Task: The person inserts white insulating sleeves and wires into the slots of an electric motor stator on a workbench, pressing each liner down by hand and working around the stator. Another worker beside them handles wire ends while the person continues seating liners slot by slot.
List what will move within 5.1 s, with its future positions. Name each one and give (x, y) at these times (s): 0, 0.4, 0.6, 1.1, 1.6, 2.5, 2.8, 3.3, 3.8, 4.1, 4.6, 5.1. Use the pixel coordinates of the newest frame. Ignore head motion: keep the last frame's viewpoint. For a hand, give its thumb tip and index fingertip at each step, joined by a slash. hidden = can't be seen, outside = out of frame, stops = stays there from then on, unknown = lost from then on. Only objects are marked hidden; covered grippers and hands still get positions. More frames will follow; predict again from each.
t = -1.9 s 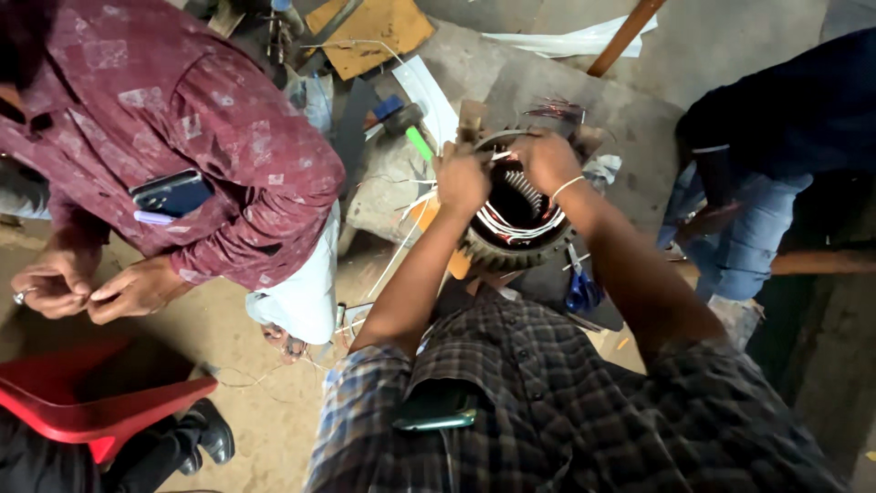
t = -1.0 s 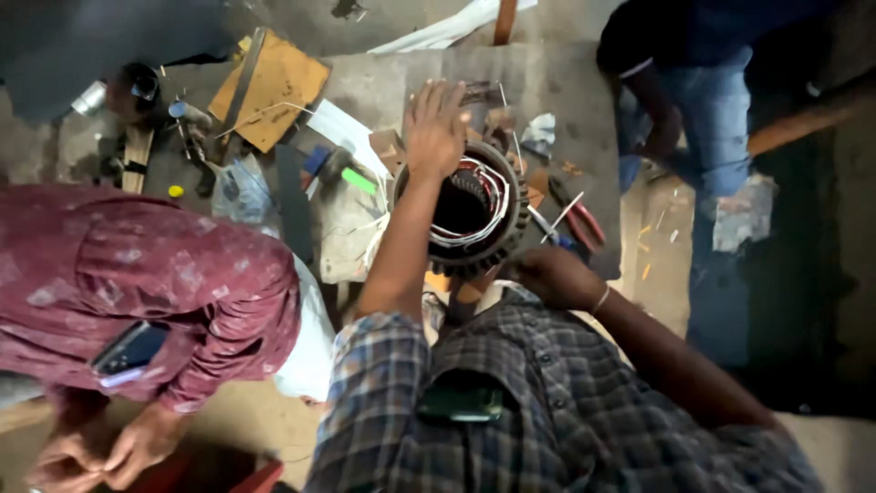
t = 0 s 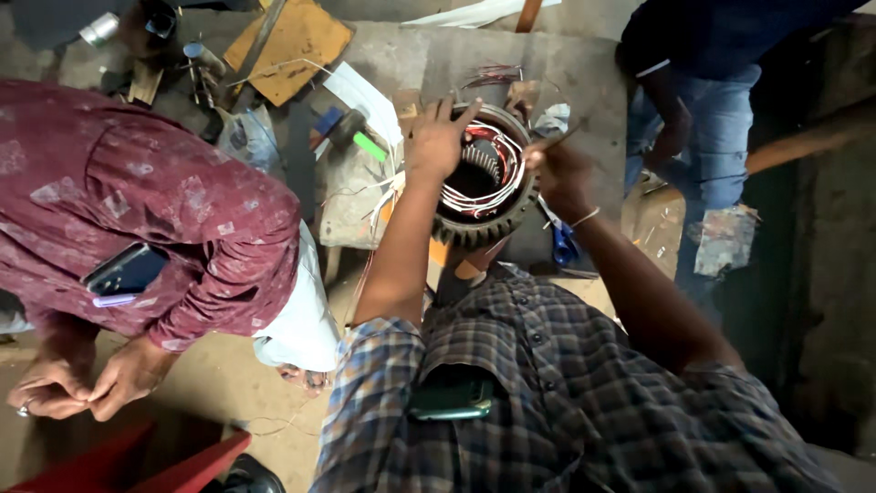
electric motor stator: (476, 174) (482, 172) (477, 172) (460, 170) (463, 164) (459, 160) (458, 161) (468, 165) (475, 163) (469, 159) stops
long white insulating sleeve: hidden hidden hidden hidden hidden (569, 73) (495, 91) (430, 95) (346, 101) (420, 124) (393, 276) (357, 224)
left hand: (457, 135)/(477, 99) (466, 132)/(482, 98) (462, 132)/(480, 95) (514, 228)/(497, 172) (515, 221)/(493, 165) (476, 190)/(465, 184) (460, 211)/(458, 213) (500, 231)/(463, 200) (537, 211)/(546, 180) (495, 182)/(462, 135) (463, 195)/(463, 180) (442, 209)/(444, 205)
right hand: (534, 154)/(529, 154) (761, 108)/(746, 99) (755, 117)/(747, 107) (609, 196)/(605, 191) (504, 203)/(519, 204) (541, 128)/(532, 113) (480, 152)/(467, 151) (490, 148)/(473, 157) (460, 163)/(446, 158) (491, 150)/(490, 145) (496, 155)/(482, 155) (499, 164)/(489, 165)

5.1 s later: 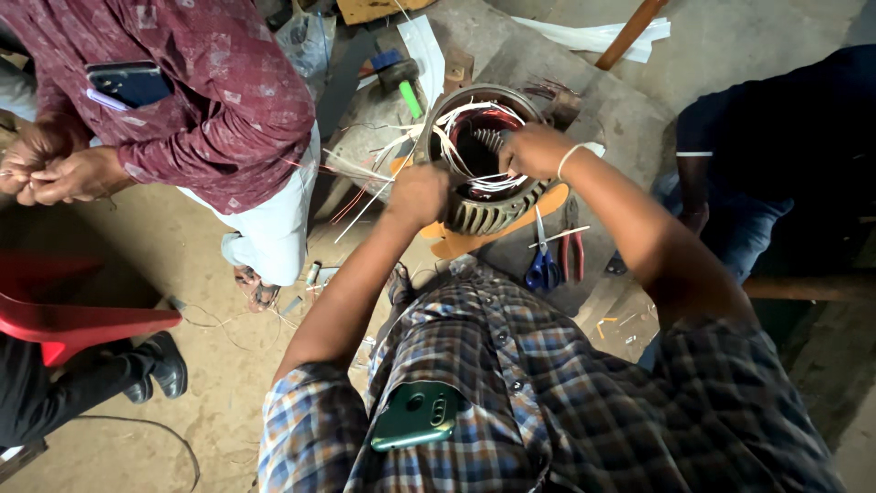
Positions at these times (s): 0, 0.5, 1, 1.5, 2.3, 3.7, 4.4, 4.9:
electric motor stator: (489, 156) (487, 160) (493, 166) (501, 182) (504, 186) (495, 174) (486, 174) (489, 164)
long white insulating sleeve: (359, 167) (387, 149) (367, 122) (375, 127) (368, 89) (418, 145) (416, 152) (386, 112)
left hand: (442, 190)/(446, 189) (447, 174)/(456, 170) (435, 172)/(454, 174) (458, 184)/(466, 188) (459, 159)/(466, 163) (407, 149)/(413, 143) (394, 140)/(398, 134) (372, 60)/(373, 53)
right hand: (512, 174)/(503, 172) (499, 194)/(508, 191) (501, 206)/(496, 199) (472, 204)/(483, 191) (451, 187)/(472, 178) (456, 154)/(461, 157) (481, 179)/(494, 171) (534, 272)/(556, 275)

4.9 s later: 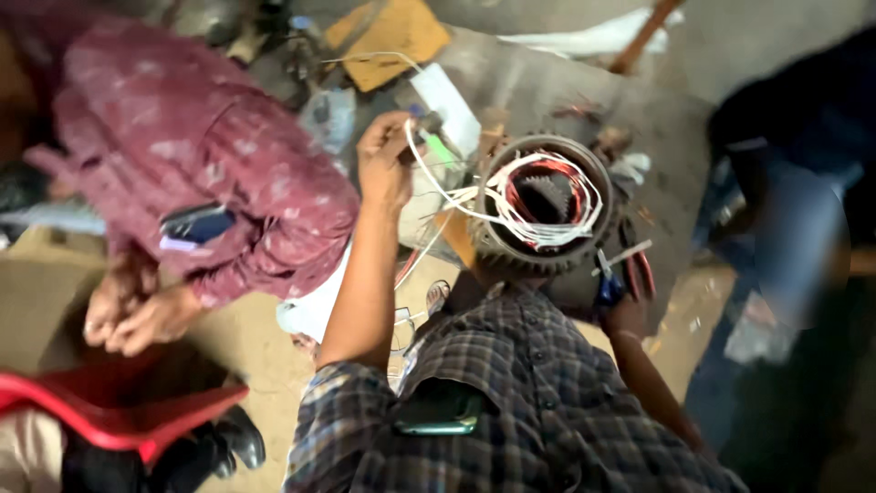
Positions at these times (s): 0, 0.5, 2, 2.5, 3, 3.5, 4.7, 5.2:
blue-handled scissors: (608, 281) (639, 310) (648, 230) (598, 274) (587, 290) stops
long white insulating sleeve: (430, 175) (439, 241) (388, 155) (406, 47) (337, 197) (217, 466) (258, 438) (264, 430)
left hand: (409, 130)/(408, 122) (413, 131)/(409, 125) (358, 75)/(356, 71) (389, 85)/(393, 82) (384, 302)/(396, 298) (299, 427)/(304, 419) (306, 358)/(309, 349) (304, 364)/(309, 354)
right hand: (596, 291)/(618, 289) (635, 330)/(626, 320) (615, 240)/(614, 247) (599, 248)/(606, 241) (534, 211)/(530, 211) (385, 324)/(370, 325) (302, 381)/(300, 373) (296, 391)/(299, 382)

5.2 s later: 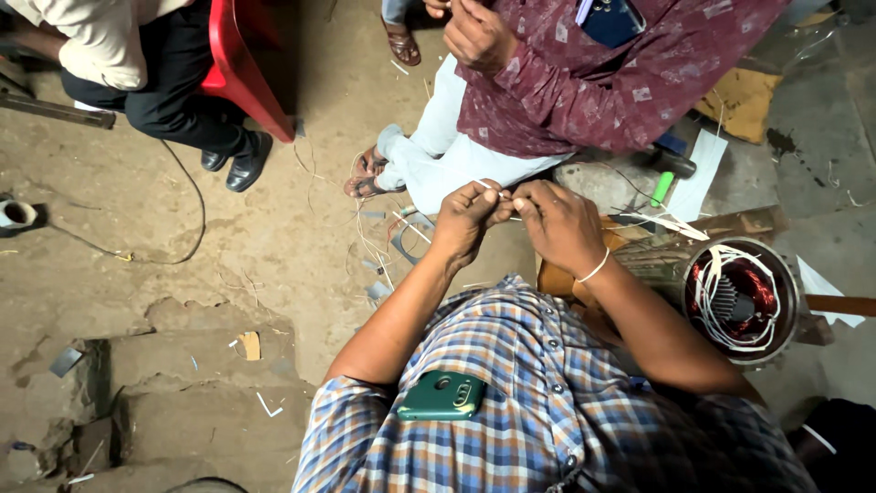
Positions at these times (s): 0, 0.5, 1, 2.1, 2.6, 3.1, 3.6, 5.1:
long white insulating sleeve: (411, 189) (402, 183) (431, 172) (507, 169) (550, 202) (587, 196) (579, 226) (670, 330)
left hand: (493, 191)/(499, 191) (504, 202)/(508, 199) (524, 211)/(524, 211) (604, 255)/(602, 252) (645, 282)/(643, 278) (656, 297)/(657, 295) (667, 309)/(666, 308) (528, 270)/(522, 268)
right hand: (518, 201)/(521, 198) (519, 209)/(526, 199) (577, 234)/(578, 224) (662, 285)/(660, 276) (680, 306)/(671, 293) (681, 322)/(676, 307) (679, 325)/(676, 320) (592, 316)/(597, 293)

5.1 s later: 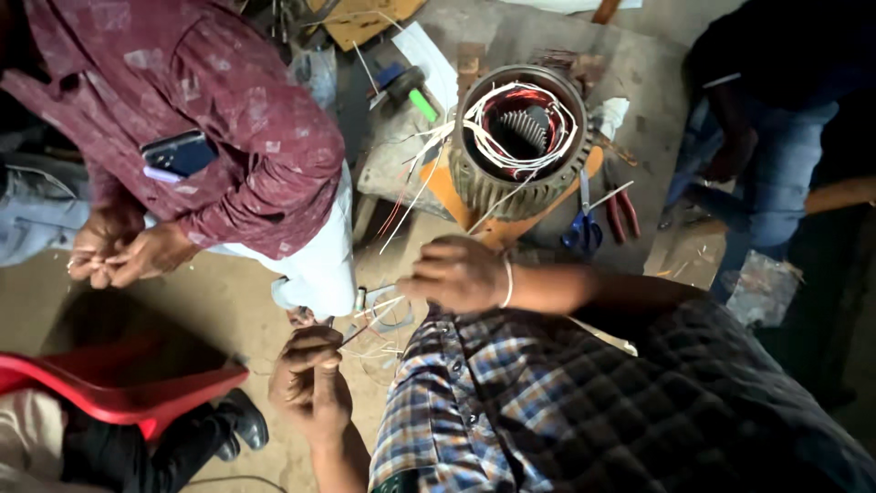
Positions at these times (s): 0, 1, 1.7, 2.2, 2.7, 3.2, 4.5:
long white insulating sleeve: (472, 230) (445, 168) stops
short cream insulating sleeve: (608, 196) (608, 196) (639, 117) (447, 231) (327, 299) (248, 339) (257, 318)
left hand: (333, 349)/(329, 353) (335, 298)/(330, 281) (478, 278)/(477, 267) (421, 248)/(425, 238) (325, 304)/(322, 295) (281, 310)/(273, 304) (300, 288)/(290, 283)
right hand: (428, 290)/(404, 280) (625, 202)/(624, 202) (661, 145)/(657, 146) (498, 225)/(500, 221) (351, 213)/(322, 190) (294, 285)/(275, 283) (303, 292)/(294, 282)

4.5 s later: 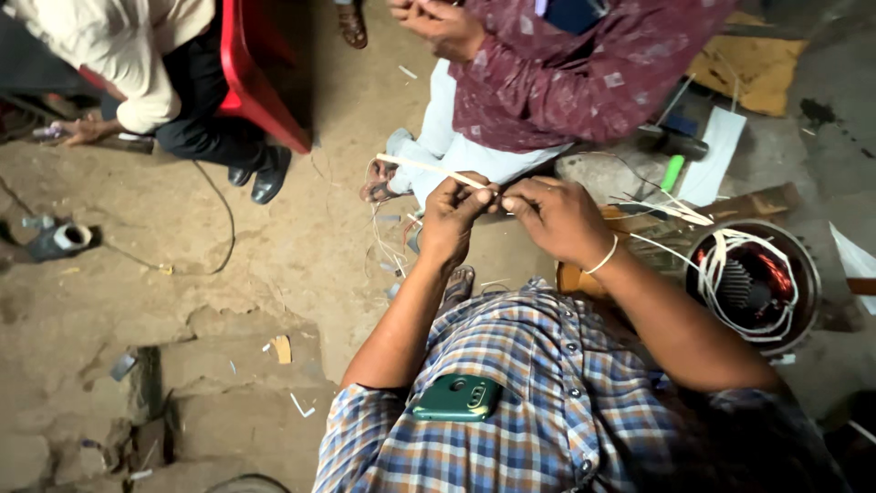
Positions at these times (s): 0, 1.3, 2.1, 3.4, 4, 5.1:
long white insulating sleeve: (657, 246) hidden hidden (806, 305) outside outside
short cream insulating sleeve: (431, 168) (606, 212) (626, 253) hidden (836, 432) (836, 432)
left hand: (487, 193)/(484, 181) (660, 259)/(661, 251) (662, 307)/(667, 305) (745, 219)/(748, 216) (724, 253)/(724, 257) (680, 231)/(690, 226)
right hand: (508, 206)/(509, 192) (685, 285)/(688, 268) (678, 316)/(679, 313) (853, 311)/(859, 279) (789, 290)/(796, 268) (768, 258)/(768, 245)

